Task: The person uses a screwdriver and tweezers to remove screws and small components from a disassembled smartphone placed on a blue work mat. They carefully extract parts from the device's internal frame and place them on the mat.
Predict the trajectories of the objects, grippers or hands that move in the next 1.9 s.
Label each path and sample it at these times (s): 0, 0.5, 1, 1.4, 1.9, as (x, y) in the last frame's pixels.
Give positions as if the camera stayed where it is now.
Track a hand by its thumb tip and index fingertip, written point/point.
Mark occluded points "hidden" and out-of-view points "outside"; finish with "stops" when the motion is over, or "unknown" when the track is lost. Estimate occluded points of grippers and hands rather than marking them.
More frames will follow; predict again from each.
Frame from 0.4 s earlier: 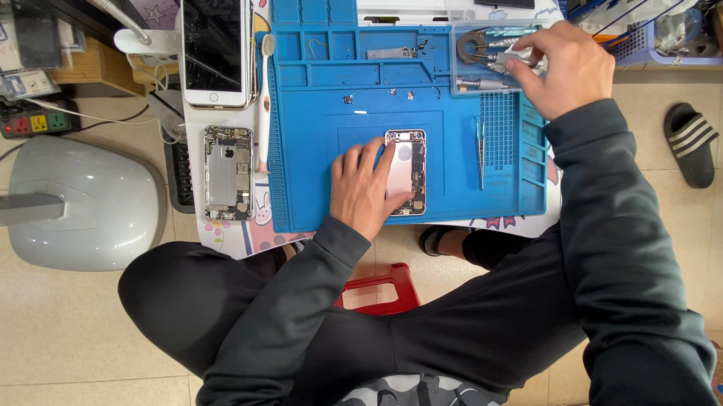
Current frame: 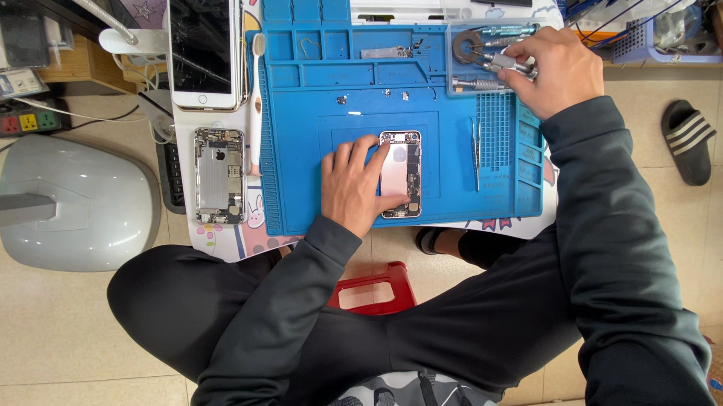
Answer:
silver precision screwdriver: (508, 63) (513, 54) (442, 116) (428, 107) (410, 123)
right hand: (502, 70)/(511, 54) (508, 59)/(519, 46) (437, 115)/(439, 109) (422, 111)/(423, 104) (399, 127)/(397, 116)

